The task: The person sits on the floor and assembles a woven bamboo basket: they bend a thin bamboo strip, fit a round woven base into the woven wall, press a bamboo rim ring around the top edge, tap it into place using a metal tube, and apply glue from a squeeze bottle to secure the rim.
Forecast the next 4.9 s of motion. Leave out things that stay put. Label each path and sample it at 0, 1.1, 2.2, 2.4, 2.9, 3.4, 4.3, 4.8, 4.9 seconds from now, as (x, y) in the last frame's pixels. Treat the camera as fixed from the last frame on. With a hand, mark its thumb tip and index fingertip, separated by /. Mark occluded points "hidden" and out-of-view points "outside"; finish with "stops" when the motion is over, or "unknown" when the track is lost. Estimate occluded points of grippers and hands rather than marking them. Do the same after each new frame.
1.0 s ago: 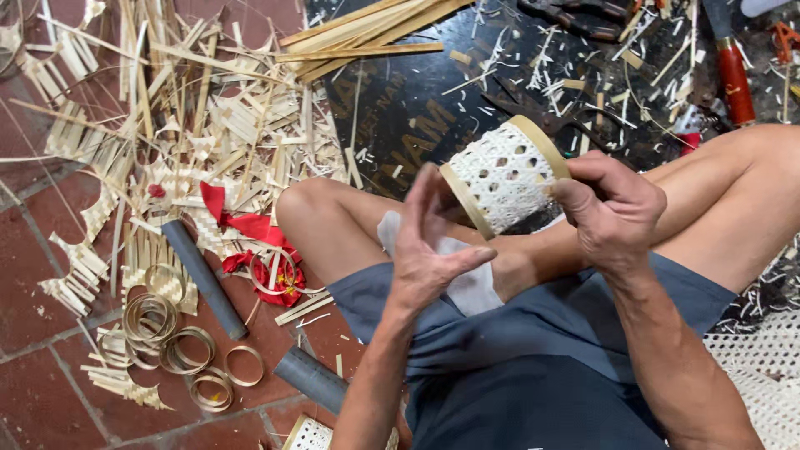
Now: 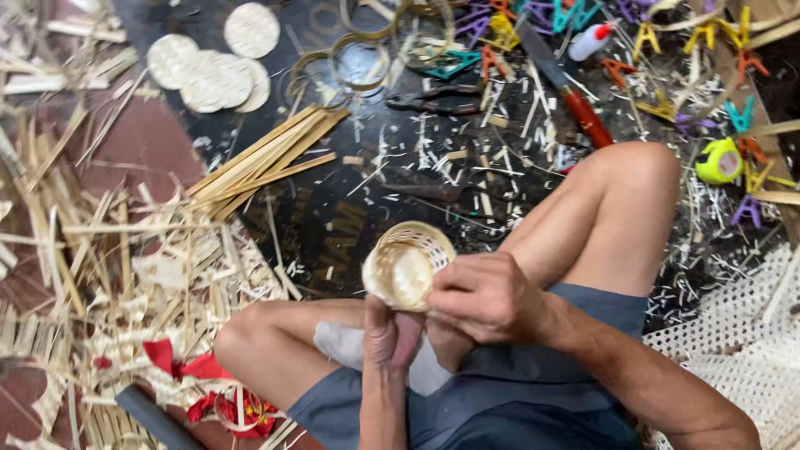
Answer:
woven bamboo basket: (409, 266) (449, 297) (472, 303) (472, 304) (431, 305) (433, 304) (402, 293) (385, 286) (390, 285)
glue squeeze bottle with red cap: (590, 41) hidden (511, 262) (512, 264) (543, 263) (547, 259) (534, 267) (526, 292) (524, 292)
left hand: (372, 295)/(395, 251) (392, 289)/(444, 266) (405, 307)/(458, 262) (404, 309)/(459, 261) (376, 330)/(401, 262) (393, 337)/(393, 265) (394, 342)/(348, 272) (386, 341)/(324, 271) (386, 342)/(329, 270)

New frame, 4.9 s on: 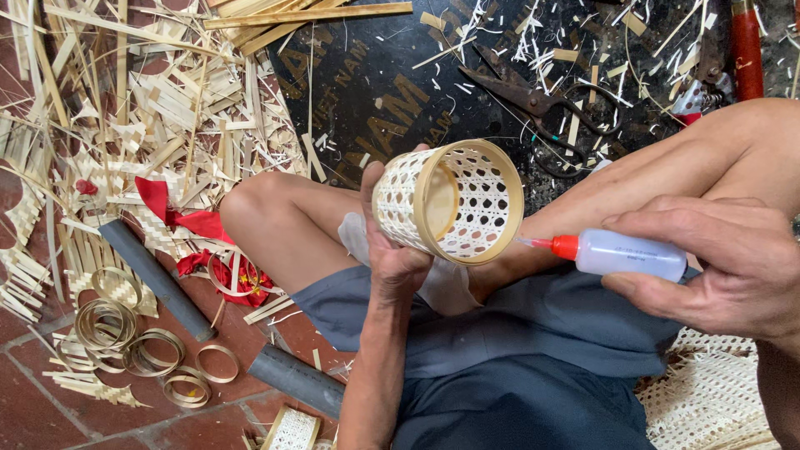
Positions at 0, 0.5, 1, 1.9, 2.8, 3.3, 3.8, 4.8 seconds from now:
woven bamboo basket: (448, 201) (456, 199) (512, 237) (514, 246) (513, 257) (490, 250) (485, 314) (491, 278)
glue squeeze bottle with red cap: (621, 255) (628, 255) (634, 242) (626, 245) (633, 220) (624, 224) (499, 282) (523, 269)
left hand: (428, 264)/(376, 163) (432, 260)/(387, 162) (449, 250)/(485, 178) (459, 257)/(486, 182) (443, 247)/(501, 192) (408, 227)/(491, 212) (408, 250)/(490, 263) (414, 276)/(472, 200)
right hand: (617, 274)/(624, 219) (618, 271)/(622, 224) (622, 264)/(633, 208) (612, 262)/(615, 213) (616, 237)/(629, 192) (609, 251)/(613, 186) (559, 323)/(554, 292) (562, 307)/(566, 280)

